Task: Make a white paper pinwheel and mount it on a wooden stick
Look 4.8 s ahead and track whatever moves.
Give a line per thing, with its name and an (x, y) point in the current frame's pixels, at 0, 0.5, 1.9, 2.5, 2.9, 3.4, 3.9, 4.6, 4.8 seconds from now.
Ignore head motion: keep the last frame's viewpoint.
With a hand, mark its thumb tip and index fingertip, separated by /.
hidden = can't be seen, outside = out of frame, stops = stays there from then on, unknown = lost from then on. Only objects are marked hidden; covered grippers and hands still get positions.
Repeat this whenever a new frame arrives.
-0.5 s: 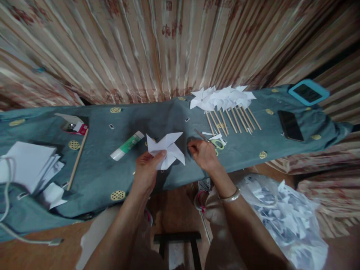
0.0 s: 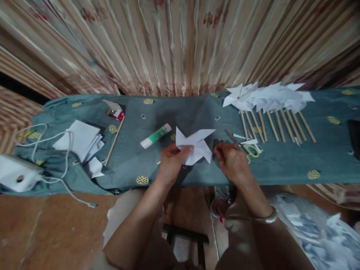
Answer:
white paper pinwheel: (194, 146) (198, 147) (203, 152) (203, 151) (203, 152) (207, 152) (207, 151) (210, 151) (211, 152)
small metal thumbtack: hidden (218, 150) (205, 154) (204, 155) (203, 155) hidden hidden hidden hidden
left hand: (196, 147)/(192, 147) (199, 148)/(195, 150) (207, 153)/(203, 155) (209, 155)/(204, 153) (208, 154)/(204, 154) (209, 156)/(205, 155) (209, 155)/(206, 154) (212, 155)/(208, 154) (214, 155)/(211, 154)
right hand: (218, 150)/(214, 152) (219, 153)/(218, 153) (208, 157)/(209, 158) (208, 155)/(208, 157) (207, 156)/(212, 150) (208, 158)/(211, 158) (208, 156)/(211, 155) (212, 157)/(215, 157) (213, 158)/(216, 157)

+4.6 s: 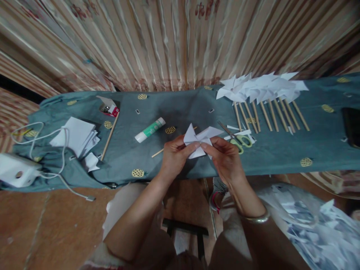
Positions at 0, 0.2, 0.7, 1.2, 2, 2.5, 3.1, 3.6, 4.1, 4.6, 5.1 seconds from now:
white paper pinwheel: (200, 141) (201, 141) (201, 142) (201, 143) (202, 147) (208, 156) (202, 160) (262, 139) (229, 150) (203, 167) (206, 168)
wooden stick: (175, 142) (175, 142) (175, 142) (175, 142) (175, 142) (175, 142) (175, 142) (173, 142) (180, 150) (191, 162) (191, 168)
small metal thumbtack: hidden hidden (202, 143) hidden hidden hidden hidden (264, 138) hidden hidden hidden
left hand: (202, 144)/(199, 144) (203, 144)/(201, 144) (203, 144)/(200, 146) (204, 144)/(201, 145) (207, 149)/(200, 145) (215, 161)/(205, 155) (208, 163)/(201, 157) (187, 137)/(191, 130) (203, 139)/(206, 140) (204, 161)/(201, 161) (200, 163)/(198, 168)
right hand: (201, 145)/(205, 146) (202, 146)/(206, 146) (202, 146)/(206, 146) (202, 145)/(205, 146) (203, 149)/(205, 153) (210, 160)/(213, 163) (205, 165)/(207, 163) (267, 142)/(259, 132) (235, 155)/(230, 150) (213, 165)/(210, 165) (218, 166)/(210, 164)

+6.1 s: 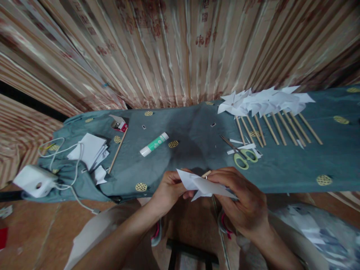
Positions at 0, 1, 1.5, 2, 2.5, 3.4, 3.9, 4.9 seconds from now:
white paper pinwheel: (202, 186) (203, 174) (203, 169) (202, 170) (202, 170) (201, 170) (212, 154) (208, 153)
wooden stick: (192, 186) hidden hidden hidden hidden hidden (195, 175) (191, 175)
small metal thumbtack: hidden hidden (204, 170) (204, 170) (204, 171) (202, 170) (212, 155) (209, 153)
left hand: (199, 184)/(197, 187) (202, 181)/(198, 185) (202, 178)/(198, 182) (200, 176)/(196, 180) (200, 177)/(197, 181) (200, 175)/(199, 179) (199, 181)/(201, 181) (195, 180)/(196, 179)
right hand: (214, 183)/(207, 182) (208, 175)/(207, 177) (205, 172)/(206, 174) (205, 171)/(205, 167) (203, 172)/(204, 171) (203, 171)/(203, 170) (212, 157)/(216, 152) (209, 153)/(211, 149)

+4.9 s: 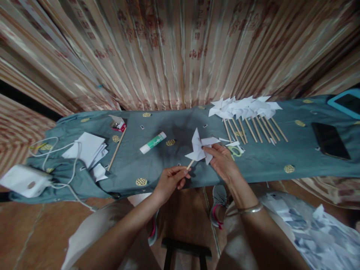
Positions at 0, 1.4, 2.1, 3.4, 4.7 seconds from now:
white paper pinwheel: (202, 147) (197, 139) (201, 143) (197, 139) (202, 141)
small metal thumbtack: (202, 147) (197, 139) (201, 143) (198, 139) (202, 141)
right hand: (203, 147)/(204, 144) (196, 151)/(196, 156) (216, 140)/(215, 142) (202, 148)/(202, 152) (214, 141)/(215, 144)

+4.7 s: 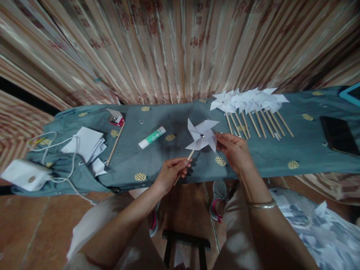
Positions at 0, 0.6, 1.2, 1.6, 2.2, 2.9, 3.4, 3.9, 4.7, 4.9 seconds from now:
white paper pinwheel: (202, 136) (199, 133) (201, 133) (201, 132) (208, 137) (203, 135) (202, 133) (198, 130) (210, 139) (209, 138)
small metal thumbtack: (202, 136) (199, 133) (201, 133) (201, 132) (208, 137) (204, 135) (202, 133) (199, 130) (210, 139) (209, 138)
right hand: (215, 136)/(216, 139) (208, 141)/(209, 143) (202, 144)/(203, 147) (206, 141)/(204, 143) (226, 131)/(220, 136) (214, 139)/(214, 140) (209, 141)/(210, 143) (211, 141)/(207, 151) (221, 138)/(220, 139) (220, 139)/(219, 140)

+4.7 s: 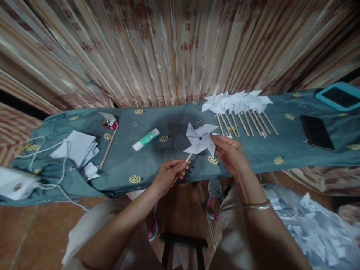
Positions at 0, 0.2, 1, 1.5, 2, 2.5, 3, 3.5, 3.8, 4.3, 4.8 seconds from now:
right hand: (211, 138)/(211, 139) (210, 139)/(210, 140) (205, 141)/(204, 146) (223, 131)/(220, 132) (208, 141)/(208, 140) (203, 144)/(204, 142) (202, 144)/(202, 144) (202, 143)/(200, 144) (209, 136)/(203, 143) (206, 140)/(204, 145) (203, 140)/(201, 147)

